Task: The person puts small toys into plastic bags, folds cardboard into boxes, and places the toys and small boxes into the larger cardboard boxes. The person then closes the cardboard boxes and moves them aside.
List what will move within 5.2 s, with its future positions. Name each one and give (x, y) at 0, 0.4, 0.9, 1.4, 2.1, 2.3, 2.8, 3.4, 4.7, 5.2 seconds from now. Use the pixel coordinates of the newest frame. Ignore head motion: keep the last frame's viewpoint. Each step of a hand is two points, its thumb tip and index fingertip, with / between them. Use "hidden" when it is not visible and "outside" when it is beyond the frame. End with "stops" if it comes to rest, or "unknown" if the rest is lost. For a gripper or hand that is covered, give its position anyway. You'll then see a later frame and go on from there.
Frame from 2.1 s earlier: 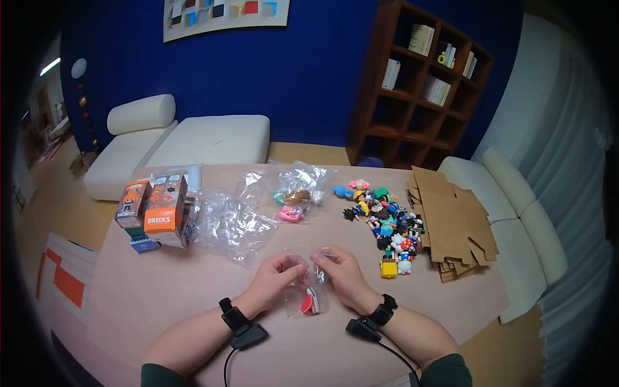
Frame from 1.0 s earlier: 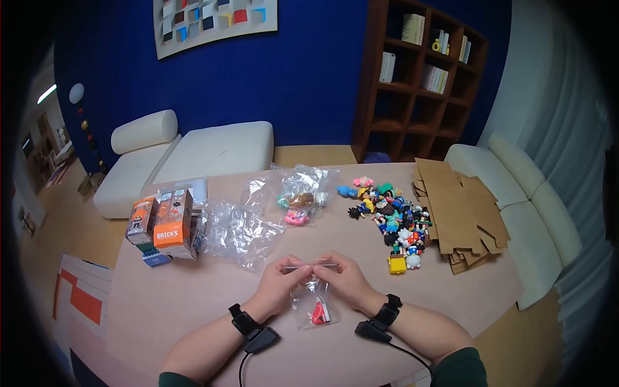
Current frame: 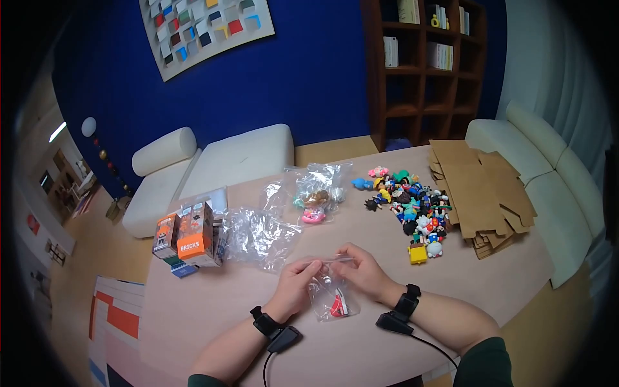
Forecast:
clear plastic bag with red toy: (334, 295) (340, 267) (279, 185) (336, 195) (335, 211) stops
clear plastic zip bag: hidden hidden hidden hidden (260, 230) (258, 229) (327, 263) (317, 274) (325, 285) (323, 266)
left hand: (316, 263)/(325, 264) (344, 287)/(335, 252) (281, 198)/(261, 184) (341, 204)/(334, 197) (277, 252)/(272, 248) (267, 239)/(267, 240) (316, 257)/(325, 254) (316, 258)/(325, 261) (332, 304)/(337, 258) (325, 280)/(333, 252)
right hand: (332, 264)/(331, 263) (352, 240)/(351, 238) (336, 251)/(331, 249) (335, 261)/(332, 261) (333, 261)/(330, 263) (334, 262)/(330, 263) (338, 253)/(336, 244) (331, 262)/(331, 252) (339, 296)/(325, 281) (354, 271)/(337, 252)

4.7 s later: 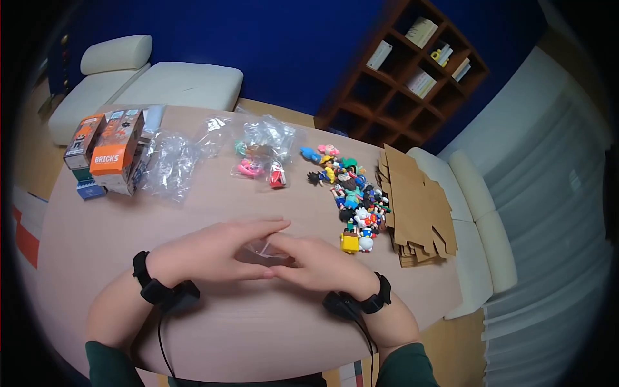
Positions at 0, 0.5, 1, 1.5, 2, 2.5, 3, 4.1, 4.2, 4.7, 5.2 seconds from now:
clear plastic zip bag: (263, 252) (262, 228) (243, 230) (240, 233) (241, 231) (251, 238) (256, 251) (257, 238) (256, 240) (254, 242) (254, 247)
yellow block-shaped toy: (349, 243) (349, 243) (349, 243) (349, 243) (301, 216) (306, 204) (266, 242) (261, 255) stops
left hand: (271, 277)/(285, 222) (264, 245)/(276, 215) (234, 195)/(263, 201) (233, 194)/(262, 200) (234, 194)/(262, 200) (257, 227)/(274, 210) (258, 229)/(284, 220) (256, 224)/(262, 218) (259, 226)/(265, 220) (259, 220)/(259, 222) (260, 225)/(260, 224)
right hand: (276, 268)/(261, 246) (304, 243)/(289, 215) (331, 243)/(323, 225) (322, 231)/(319, 206) (291, 230)/(288, 211) (298, 208)/(313, 189) (287, 241)/(290, 229) (280, 216)/(278, 209) (277, 218)/(276, 208) (273, 220)/(271, 215) (270, 226)/(269, 223)

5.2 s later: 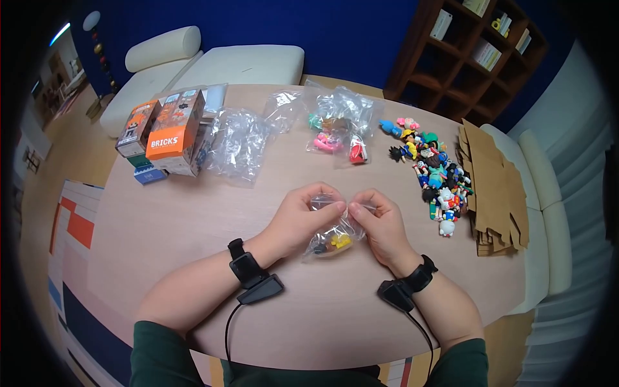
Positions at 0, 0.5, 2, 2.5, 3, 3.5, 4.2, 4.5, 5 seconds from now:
clear plastic zip bag: (334, 229) (335, 233) (334, 142) (354, 119) (334, 143) stops
yellow block-shaped toy: (337, 242) (336, 245) (329, 170) (345, 131) (328, 158) stops
clear plastic zip bag: hidden hidden hidden hidden (250, 137) (257, 144) (328, 204) (335, 206) (336, 210)
left hand: (342, 205)/(341, 204) (345, 211)/(342, 211) (320, 162)/(311, 141) (334, 124)/(330, 108) (253, 163)/(245, 140) (245, 165)/(244, 122) (333, 215)/(340, 201) (338, 198)/(330, 195) (342, 205)/(342, 196)
right hand: (352, 206)/(350, 203) (349, 212)/(349, 208) (364, 191)/(354, 187) (355, 206)/(349, 207) (349, 211)/(344, 208) (348, 213)/(343, 209) (357, 206)/(362, 172) (364, 201)/(371, 174) (355, 209)/(354, 186)

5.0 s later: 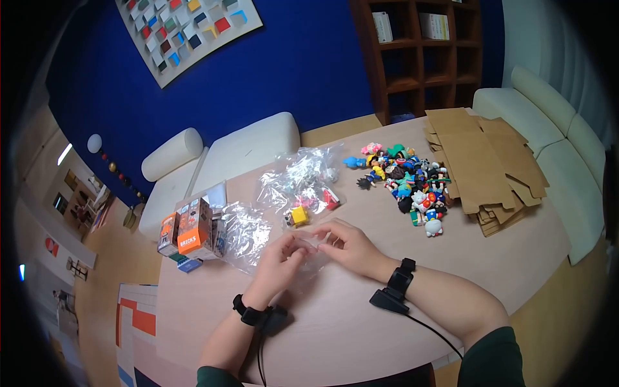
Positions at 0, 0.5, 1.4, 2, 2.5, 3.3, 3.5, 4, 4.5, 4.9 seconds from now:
clear plastic zip bag: (307, 253) (304, 259) (305, 255) (305, 250) (305, 249) (311, 250) (319, 256) (315, 260) (301, 243) (291, 245)
left hand: (309, 248)/(310, 241) (309, 250)/(300, 251) (309, 248)/(298, 246) (307, 248)/(293, 243) (306, 247)/(294, 243) (316, 257)/(304, 255) (318, 265)/(312, 256) (321, 275)/(319, 228) (292, 233)/(305, 219) (262, 220)/(298, 215)
right hand: (322, 248)/(315, 231) (320, 248)/(317, 234) (320, 251)/(321, 246) (318, 249)/(320, 243) (320, 249)/(315, 242) (322, 258)/(315, 252) (322, 267)/(310, 254) (322, 275)/(302, 259) (322, 244)/(317, 215) (347, 224)/(342, 199)

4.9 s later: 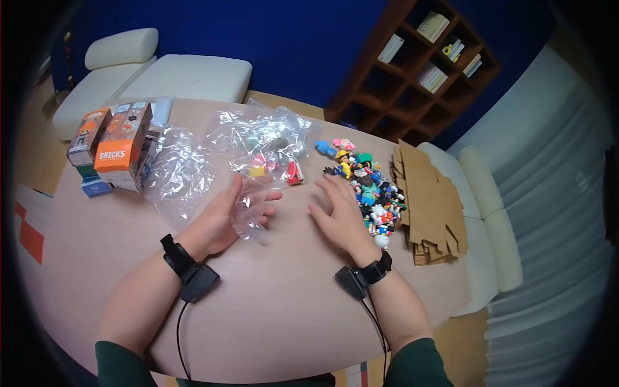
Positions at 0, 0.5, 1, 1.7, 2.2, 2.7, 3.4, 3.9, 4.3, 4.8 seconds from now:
clear plastic zip bag: (253, 211) (257, 211) (258, 214) (260, 219) (274, 251) (286, 248) (280, 243) (279, 248) (277, 251) (278, 256)
dark-haired figurine in white top: hidden hidden (332, 186) (322, 185) (267, 260) (288, 255) (276, 265) (275, 268) (274, 269) (274, 273)
right hand: (314, 209)/(320, 181) (347, 198)/(356, 184) (332, 207)/(333, 192) (329, 204)/(335, 183) (311, 241)/(309, 222) (327, 209)/(330, 200) (288, 224)/(286, 224) (291, 223)/(291, 222) (292, 225)/(293, 222) (290, 229)/(289, 229)

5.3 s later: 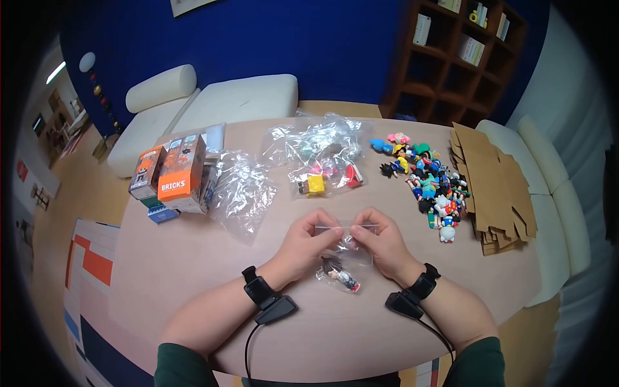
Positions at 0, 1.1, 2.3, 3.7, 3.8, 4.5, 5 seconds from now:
clear plastic zip bag: (343, 256) (354, 232) (319, 155) stops
dark-haired figurine in white top: (340, 275) (358, 254) (320, 167) stops
clear plastic zip bag: hidden hidden (259, 176) (342, 241) (340, 241) (315, 270) (330, 234)
left hand: (341, 229)/(336, 230) (355, 253)/(353, 219) (296, 184)/(284, 159) (328, 211)/(332, 220) (329, 211)/(329, 219) (343, 237)/(338, 237) (334, 228)/(347, 206)
right hand: (352, 229)/(354, 225) (378, 206)/(374, 207) (352, 220)/(347, 224) (354, 221)/(352, 210) (350, 222)/(350, 213) (357, 251)/(357, 240) (363, 244)/(355, 222)

